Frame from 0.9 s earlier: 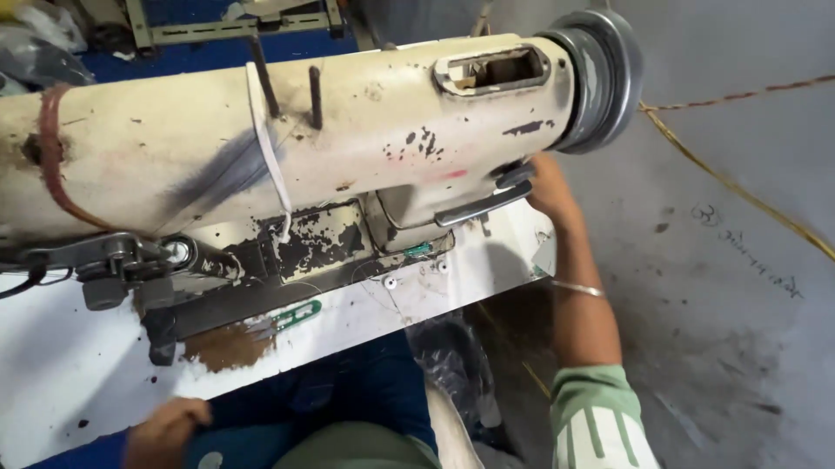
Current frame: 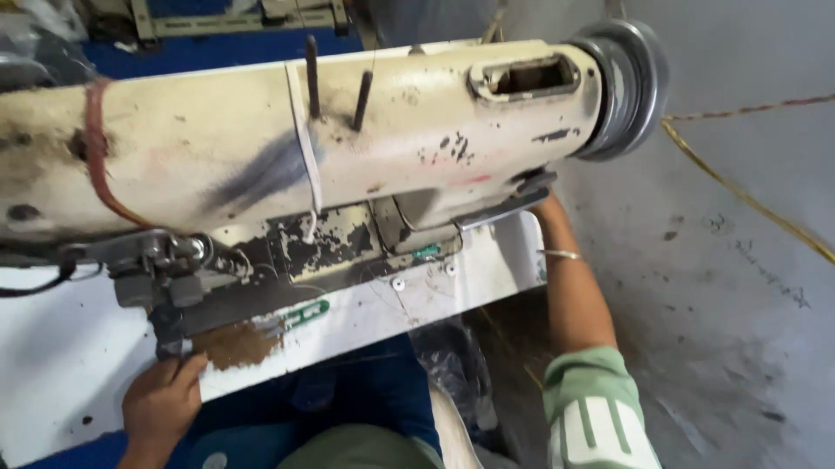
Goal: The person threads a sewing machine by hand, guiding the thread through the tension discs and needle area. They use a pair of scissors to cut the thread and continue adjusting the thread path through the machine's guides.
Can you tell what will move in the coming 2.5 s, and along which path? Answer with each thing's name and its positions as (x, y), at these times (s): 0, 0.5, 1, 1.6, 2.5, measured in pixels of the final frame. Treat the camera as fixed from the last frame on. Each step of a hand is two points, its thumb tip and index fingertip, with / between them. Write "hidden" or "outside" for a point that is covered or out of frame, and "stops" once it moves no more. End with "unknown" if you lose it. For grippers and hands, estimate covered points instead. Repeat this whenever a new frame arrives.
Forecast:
left hand: (194, 378)/(204, 365) (194, 370)/(203, 357) (205, 376)/(214, 356) (208, 368)/(214, 347) (246, 457)/(257, 450)
right hand: (520, 193)/(514, 181) (516, 190)/(519, 176) (508, 168)/(512, 160) (538, 199)/(538, 201) (411, 290)/(412, 286)

